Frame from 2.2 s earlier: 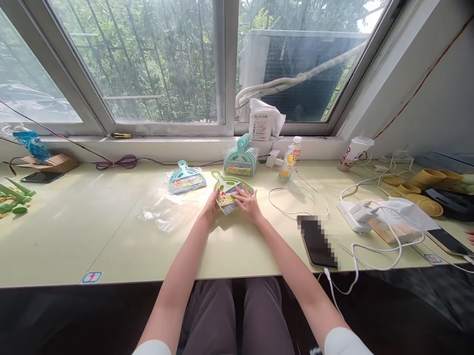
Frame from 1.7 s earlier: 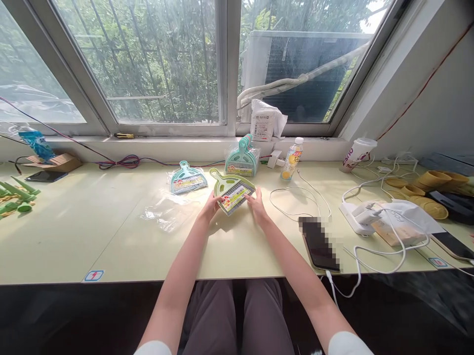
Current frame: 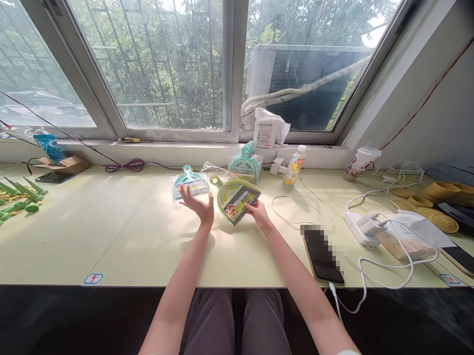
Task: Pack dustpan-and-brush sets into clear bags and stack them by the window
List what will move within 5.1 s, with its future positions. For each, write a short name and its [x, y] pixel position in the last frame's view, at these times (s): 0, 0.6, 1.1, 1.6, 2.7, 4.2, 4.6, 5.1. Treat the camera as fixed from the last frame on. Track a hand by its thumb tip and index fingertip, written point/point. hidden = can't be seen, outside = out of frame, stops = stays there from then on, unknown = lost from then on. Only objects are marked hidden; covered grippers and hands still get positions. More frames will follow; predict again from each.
green dustpan-and-brush set: [236, 198] [236, 198] [243, 194] [246, 189] [246, 191] [233, 197] [245, 192] [244, 193]
clear plastic bag: [205, 184] [227, 179] [240, 182] [245, 181] [247, 188] [233, 199] [246, 194] [244, 196]
left hand: [211, 193]/[189, 185] [222, 194]/[216, 185] [238, 202]/[238, 196] [241, 202]/[242, 196] [241, 202]/[233, 187] unknown
right hand: [242, 204]/[245, 200] [243, 204]/[244, 200] [247, 201]/[251, 196] [251, 198]/[255, 194] [250, 198]/[256, 194] [241, 203]/[243, 200] [249, 199]/[253, 196] [248, 201]/[251, 199]

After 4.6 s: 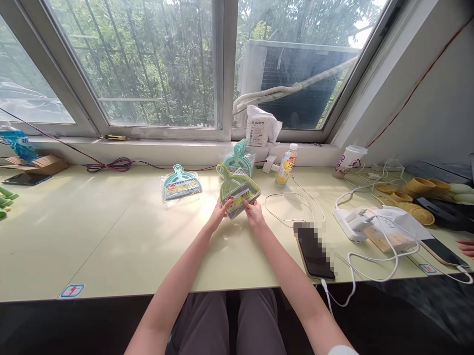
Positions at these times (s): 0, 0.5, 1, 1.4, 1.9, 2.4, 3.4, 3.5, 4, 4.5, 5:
green dustpan-and-brush set: [238, 192] [237, 193] [237, 193] [226, 193] [228, 198] [235, 199] [225, 196] [226, 192] [212, 195] [182, 182] [180, 181]
clear plastic bag: [238, 194] [237, 196] [237, 196] [226, 196] [228, 199] [235, 200] [225, 197] [226, 193] [212, 196] [182, 182] [180, 181]
left hand: [231, 200]/[231, 193] [232, 203]/[230, 196] [233, 205]/[230, 197] [219, 202]/[222, 198] [222, 207]/[225, 206] [226, 204]/[227, 199] unknown
right hand: [243, 199]/[246, 196] [241, 201]/[244, 199] [240, 199]/[243, 199] [255, 200]/[248, 193] [246, 198]/[245, 200] [246, 202]/[246, 197] [238, 203]/[243, 199] [239, 201]/[245, 198] [223, 202]/[228, 198] [193, 182]/[196, 179] [214, 176]/[218, 174]

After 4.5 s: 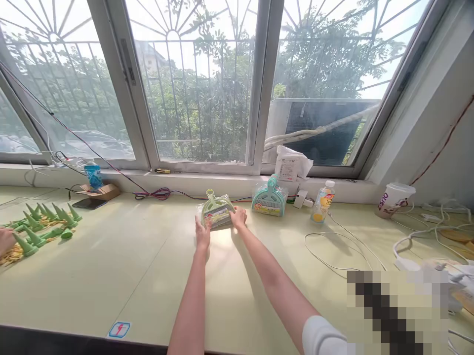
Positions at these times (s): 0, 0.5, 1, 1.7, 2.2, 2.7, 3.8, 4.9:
teal dustpan: [269, 200] [269, 200] [268, 199] [266, 222] [265, 229] [262, 228] [282, 224] [272, 247]
teal hand brush with blue bristles: [269, 200] [269, 200] [268, 199] [266, 222] [263, 230] [260, 229] [281, 224] [272, 249]
colorful label card: [267, 209] [267, 209] [267, 208] [267, 232] [270, 243] [271, 241] [296, 236] [340, 243]
clear plastic bag: [269, 201] [269, 201] [268, 200] [267, 223] [266, 232] [263, 237] [198, 214] [193, 241]
left hand: [208, 222]/[200, 214] [220, 231]/[223, 223] [219, 230]/[223, 226] [225, 229]/[228, 227] [261, 233]/[258, 231] [258, 230]/[254, 223] [213, 226]/[211, 221] [267, 238]/[263, 240]
right hand: [230, 212]/[232, 210] [251, 208]/[254, 206] [278, 213]/[284, 209] [280, 231]/[286, 231] [283, 240]/[285, 234] [278, 241]/[274, 243] [295, 232]/[299, 230] [286, 235]/[283, 239]

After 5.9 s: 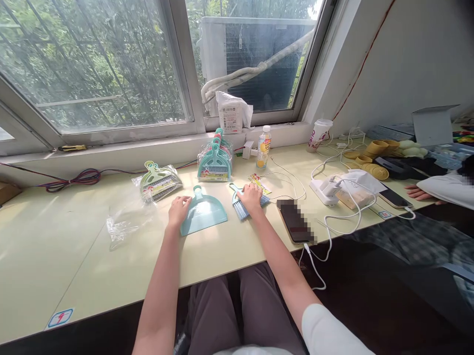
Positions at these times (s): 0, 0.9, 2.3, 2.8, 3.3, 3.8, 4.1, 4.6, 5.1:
teal dustpan: [202, 212] [204, 212] [229, 206] [222, 199] [209, 192] [209, 191] [209, 190] stops
teal hand brush with blue bristles: [246, 203] [244, 204] [231, 209] [222, 200] [210, 194] [209, 192] [209, 191] [209, 190] [213, 189]
colorful label card: [260, 183] [260, 183] [260, 183] [260, 183] [249, 184] [209, 196] [210, 198] [210, 197] [218, 195]
clear plastic bag: [128, 221] [128, 221] [128, 221] [128, 221] [128, 221] [128, 221] [128, 221] [128, 221] [120, 227]
left hand: [190, 198]/[192, 199] [191, 202]/[187, 209] [209, 204]/[215, 201] [216, 199]/[213, 191] [201, 195]/[201, 194] [200, 192]/[204, 190] [202, 198]/[201, 193] [202, 198]/[202, 192] [153, 207]/[148, 203]
right hand: [239, 191]/[242, 191] [237, 195]/[239, 194] [218, 203]/[220, 202] [240, 183]/[241, 181] [252, 186]/[246, 185] [216, 199]/[210, 200] [216, 200]/[210, 203] [218, 191]/[221, 189] [221, 189]/[226, 187]

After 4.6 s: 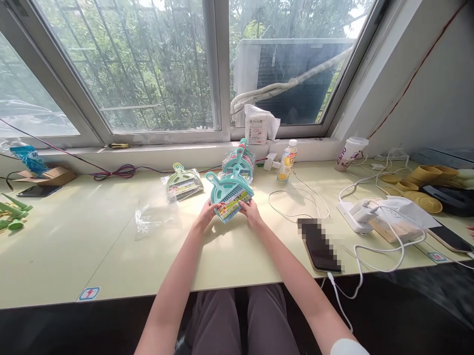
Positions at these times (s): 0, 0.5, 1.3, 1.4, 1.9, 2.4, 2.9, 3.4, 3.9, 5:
teal dustpan: [230, 196] [233, 196] [240, 194] [240, 195] [232, 204] [242, 204] [238, 207] [234, 209] [228, 208] [237, 191]
teal hand brush with blue bristles: [230, 197] [234, 196] [240, 194] [241, 195] [233, 204] [243, 204] [240, 208] [236, 210] [229, 208] [237, 192]
colorful label card: [233, 204] [239, 204] [246, 200] [246, 200] [238, 209] [247, 205] [244, 210] [241, 211] [233, 211] [241, 199]
clear plastic bag: [156, 217] [148, 220] [197, 190] [196, 193] [202, 202] [208, 203] [204, 206] [197, 198] [215, 188] [237, 183]
left hand: [223, 204]/[223, 198] [177, 206]/[173, 201] [190, 202]/[198, 200] [194, 202]/[201, 201] [209, 209]/[209, 206] [207, 209]/[210, 209] [204, 206]/[206, 208] [194, 198]/[195, 196] [210, 198]/[214, 196] [228, 200]/[230, 197]
right hand: [239, 200]/[241, 197] [242, 198]/[246, 196] [248, 197]/[251, 195] [247, 197]/[251, 196] [241, 204]/[243, 200] [251, 203]/[252, 199] [248, 205]/[248, 201] [244, 205]/[245, 200] [236, 205]/[238, 200] [244, 196]/[246, 196]

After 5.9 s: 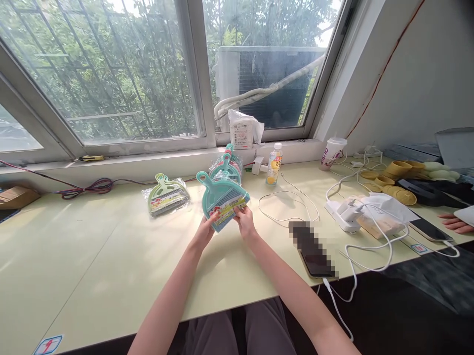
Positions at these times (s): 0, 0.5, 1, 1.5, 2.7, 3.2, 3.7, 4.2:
teal dustpan: [224, 200] [224, 202] [224, 198] [211, 213] [223, 201] [212, 199] [217, 204] [224, 199]
teal hand brush with blue bristles: [225, 201] [225, 202] [225, 199] [212, 213] [223, 202] [213, 200] [218, 205] [224, 200]
colorful label card: [229, 209] [229, 210] [228, 206] [215, 218] [227, 209] [216, 205] [220, 212] [225, 208]
clear plastic bag: [224, 192] [224, 199] [224, 198] [211, 214] [223, 206] [213, 202] [217, 206] [224, 200]
left hand: [218, 212]/[220, 205] [221, 216]/[222, 207] [225, 221]/[229, 210] [199, 207]/[217, 204] [217, 214]/[214, 204] [204, 211]/[202, 205] [210, 216]/[210, 208] [221, 235]/[203, 199]
right hand: [233, 206]/[235, 203] [234, 204]/[235, 202] [232, 207]/[235, 201] [222, 217]/[221, 213] [230, 210]/[230, 206] [244, 205]/[237, 198] [234, 207]/[234, 209] [238, 207]/[244, 198]

